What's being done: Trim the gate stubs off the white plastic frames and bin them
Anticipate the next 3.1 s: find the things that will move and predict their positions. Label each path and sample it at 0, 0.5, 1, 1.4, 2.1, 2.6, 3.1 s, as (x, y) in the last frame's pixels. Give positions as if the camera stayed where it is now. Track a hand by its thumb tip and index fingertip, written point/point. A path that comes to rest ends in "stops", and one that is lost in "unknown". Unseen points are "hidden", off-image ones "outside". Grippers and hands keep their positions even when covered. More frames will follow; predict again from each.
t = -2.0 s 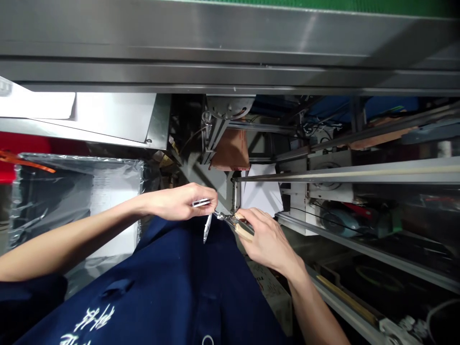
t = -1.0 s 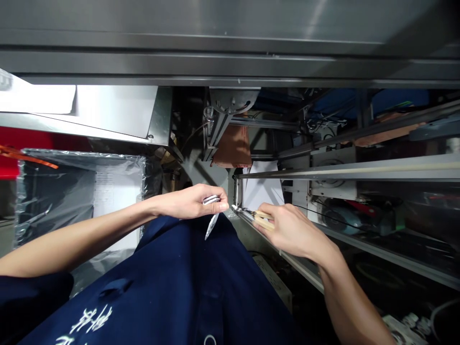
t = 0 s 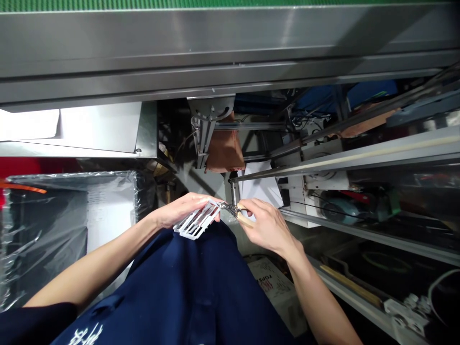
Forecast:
wooden-handled cutting pliers: (238, 213) (230, 199) (218, 182) (197, 174) (169, 204) (104, 129) (59, 162)
white plastic frame: (202, 220) (212, 208) (207, 187) (187, 181) (166, 210) hidden hidden
stack of white plastic frames: (187, 223) (195, 207) (168, 184) (156, 191) (167, 221) (97, 250) (99, 226)
left hand: (211, 201)/(225, 206) (218, 188)/(217, 190) (179, 182)/(179, 182) (159, 166)/(172, 166) (142, 205)/(156, 197) (86, 239)/(92, 238) (100, 221)/(99, 228)
right hand: (241, 217)/(239, 211) (219, 205)/(226, 204) (219, 181)/(207, 188) (191, 177)/(190, 181) (168, 211)/(176, 204) (96, 138)/(109, 125) (86, 221)/(89, 218)

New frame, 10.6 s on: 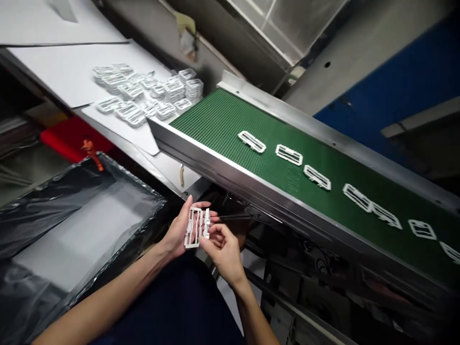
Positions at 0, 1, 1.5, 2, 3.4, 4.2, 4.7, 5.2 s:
stack of white plastic frames: (196, 227) (178, 239) (158, 236) (156, 239) (158, 254) (107, 245) (128, 217) (129, 223)
white plastic frame: (252, 142) (252, 142) (244, 138) (244, 130) (185, 227) (160, 230) (157, 235) (156, 244)
left hand: (193, 200)/(209, 206) (188, 211)/(191, 216) (172, 213)/(171, 214) (166, 211)/(171, 213) (175, 223)/(176, 229) (139, 219)/(144, 226) (148, 219)/(145, 225) (148, 225)/(145, 230)
right hand: (199, 240)/(208, 235) (189, 243)/(195, 234) (246, 142)/(249, 136) (248, 130)/(245, 137) (207, 233)/(202, 234) (167, 229)/(176, 239) (162, 231)/(169, 243) (163, 232)/(159, 250)

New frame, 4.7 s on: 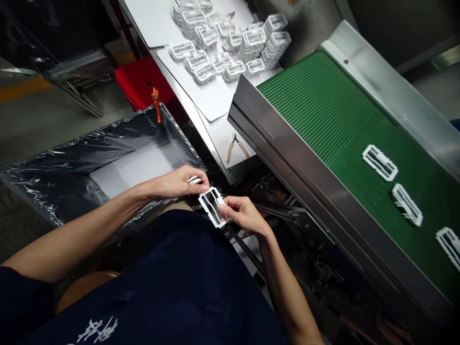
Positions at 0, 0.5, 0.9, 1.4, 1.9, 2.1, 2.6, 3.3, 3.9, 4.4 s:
wooden-handled cutting pliers: (236, 145) (236, 145) (236, 145) (236, 145) (236, 153) (243, 183) (249, 243) (252, 248) (269, 245) (250, 245)
stack of white plastic frames: (194, 180) (192, 186) (191, 189) (191, 210) (194, 212) (197, 212) (218, 222) (224, 228) (215, 234) (200, 247)
white plastic frame: (214, 207) (211, 214) (209, 217) (201, 238) (196, 241) (200, 241) (217, 253) (223, 259) (217, 254) (215, 250)
left hand: (212, 190)/(206, 193) (208, 195)/(203, 197) (206, 199)/(200, 201) (207, 223)/(205, 226) (203, 224)/(201, 227) (207, 223)/(205, 226) (227, 235)/(222, 238) (234, 241)/(228, 243) (228, 251)/(231, 238) (223, 238)/(237, 231)
right hand: (220, 205)/(221, 218) (221, 206)/(211, 220) (220, 208)/(210, 222) (218, 187)/(218, 184) (230, 162)/(237, 158) (246, 188)/(242, 183) (251, 254)/(250, 234) (258, 256)/(257, 241) (264, 251)/(267, 250) (248, 252)/(253, 237)

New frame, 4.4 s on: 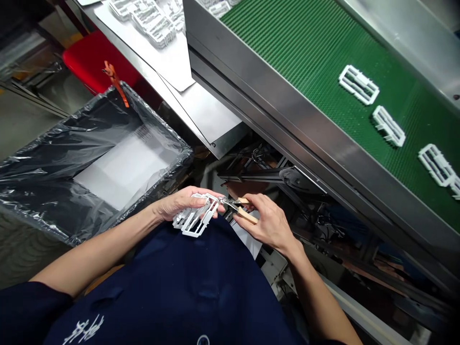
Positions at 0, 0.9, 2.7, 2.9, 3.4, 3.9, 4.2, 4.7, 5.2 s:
wooden-handled cutting pliers: (239, 208) (229, 186) hidden (308, 164) (296, 178) (303, 179) (304, 182) (281, 191) (244, 220)
stack of white plastic frames: (185, 218) (200, 198) (222, 173) (209, 184) (206, 193) (206, 190) (205, 189) (208, 176) (215, 203)
white plastic frame: (201, 217) (217, 193) hidden hidden hidden hidden hidden hidden hidden
white plastic frame: (359, 84) (359, 84) (301, 155) (251, 182) (243, 187) (246, 186) (247, 186) (238, 192) (229, 228)
left hand: (207, 204)/(224, 197) (222, 175)/(225, 173) (248, 143)/(247, 132) (236, 160)/(234, 169) (233, 177)/(224, 182) (231, 170)/(231, 162) (234, 177)/(226, 179) (231, 175)/(225, 182) (232, 210)/(226, 216)
right hand: (239, 216)/(243, 201) (224, 196)/(228, 190) (323, 149)/(336, 145) (265, 179)/(273, 180) (267, 187)/(269, 185) (269, 187)/(273, 184) (269, 187)/(274, 187) (255, 195)/(258, 196) (235, 226)/(234, 217)

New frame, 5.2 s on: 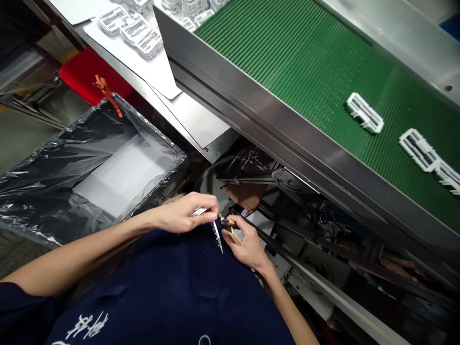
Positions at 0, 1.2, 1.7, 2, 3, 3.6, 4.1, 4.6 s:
wooden-handled cutting pliers: (230, 227) (262, 246) (278, 238) (280, 229) (258, 230) (259, 227) (256, 228) (270, 216)
stack of white plastic frames: (201, 211) (229, 221) (221, 225) (218, 227) (211, 227) (210, 225) stops
white plastic frame: (217, 236) (231, 252) (229, 250) (235, 240) (224, 233) (224, 230) stops
left hand: (219, 217)/(214, 223) (248, 232)/(237, 236) (246, 238)/(240, 232) (242, 234)/(249, 221) (231, 219)/(245, 217) (231, 215)/(245, 214) (229, 217)/(243, 216) (226, 211)/(241, 210)
right hand: (226, 233)/(225, 223) (287, 259)/(277, 250) (282, 248)/(291, 257) (270, 233)/(272, 235) (264, 239)/(259, 227) (263, 234)/(260, 223) (262, 232)/(258, 227) (260, 221)/(261, 226)

